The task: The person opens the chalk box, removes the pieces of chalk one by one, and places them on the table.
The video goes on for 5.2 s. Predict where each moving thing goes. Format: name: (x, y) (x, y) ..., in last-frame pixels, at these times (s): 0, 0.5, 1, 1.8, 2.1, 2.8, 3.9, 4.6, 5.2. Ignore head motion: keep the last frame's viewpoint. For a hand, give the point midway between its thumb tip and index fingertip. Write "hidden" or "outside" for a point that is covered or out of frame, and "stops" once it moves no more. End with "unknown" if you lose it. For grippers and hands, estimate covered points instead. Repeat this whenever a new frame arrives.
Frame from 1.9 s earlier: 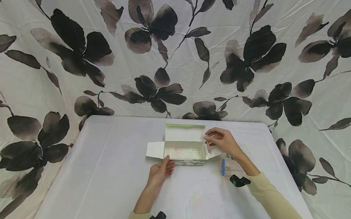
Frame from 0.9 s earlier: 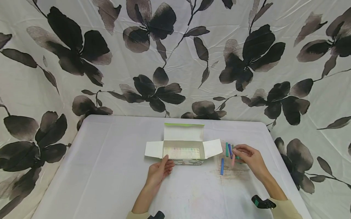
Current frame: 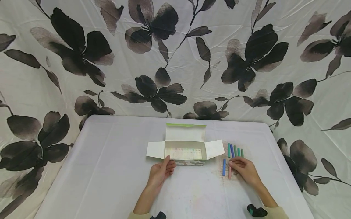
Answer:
light pink chalk stick: hidden hidden hidden hidden hidden hidden hidden (182, 149) (196, 144)
right hand: (224, 160) (225, 156) (227, 144) (203, 139) (193, 141) (175, 150) (172, 156) (179, 149) (191, 147)

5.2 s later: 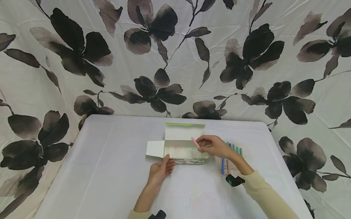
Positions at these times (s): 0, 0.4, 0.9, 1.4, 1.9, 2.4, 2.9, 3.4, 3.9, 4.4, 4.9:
light pink chalk stick: (196, 143) (207, 141) (223, 139) (233, 151) (237, 162) (236, 168) stops
right hand: (191, 146) (202, 143) (218, 142) (227, 152) (230, 162) (229, 168) (230, 162) (227, 147) (217, 139) (203, 139) (191, 145)

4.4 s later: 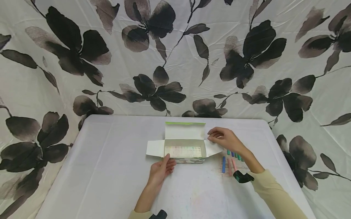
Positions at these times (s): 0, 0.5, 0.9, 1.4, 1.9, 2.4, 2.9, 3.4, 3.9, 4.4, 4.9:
coral pink chalk stick: hidden hidden hidden hidden hidden hidden (193, 149) (205, 144) (219, 145) (231, 151) (240, 161)
right hand: (203, 136) (191, 143) (182, 150) (179, 156) (183, 158) (181, 156) (181, 141) (197, 134) (211, 136) (225, 141) (233, 151)

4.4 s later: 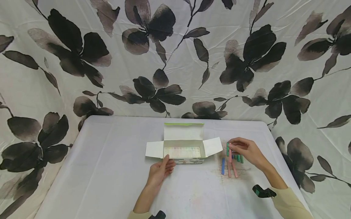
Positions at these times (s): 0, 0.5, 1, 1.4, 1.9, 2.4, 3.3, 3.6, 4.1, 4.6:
coral pink chalk stick: (230, 154) (239, 164) (241, 173) stops
right hand: (224, 144) (232, 154) (234, 162) (232, 163) (232, 154) (228, 144) (202, 137) (193, 139) (179, 144) (169, 152)

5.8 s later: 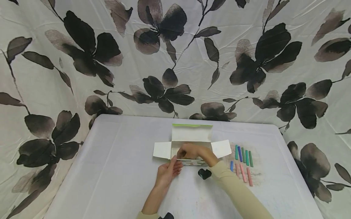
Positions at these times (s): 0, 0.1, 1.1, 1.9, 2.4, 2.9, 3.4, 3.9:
dark blue chalk stick: hidden hidden (191, 149) (209, 148) (222, 148) (238, 154) (250, 165) (255, 175)
right hand: (176, 159) (176, 159) (183, 147) (201, 143) (216, 143) (231, 148) (243, 158) (248, 167)

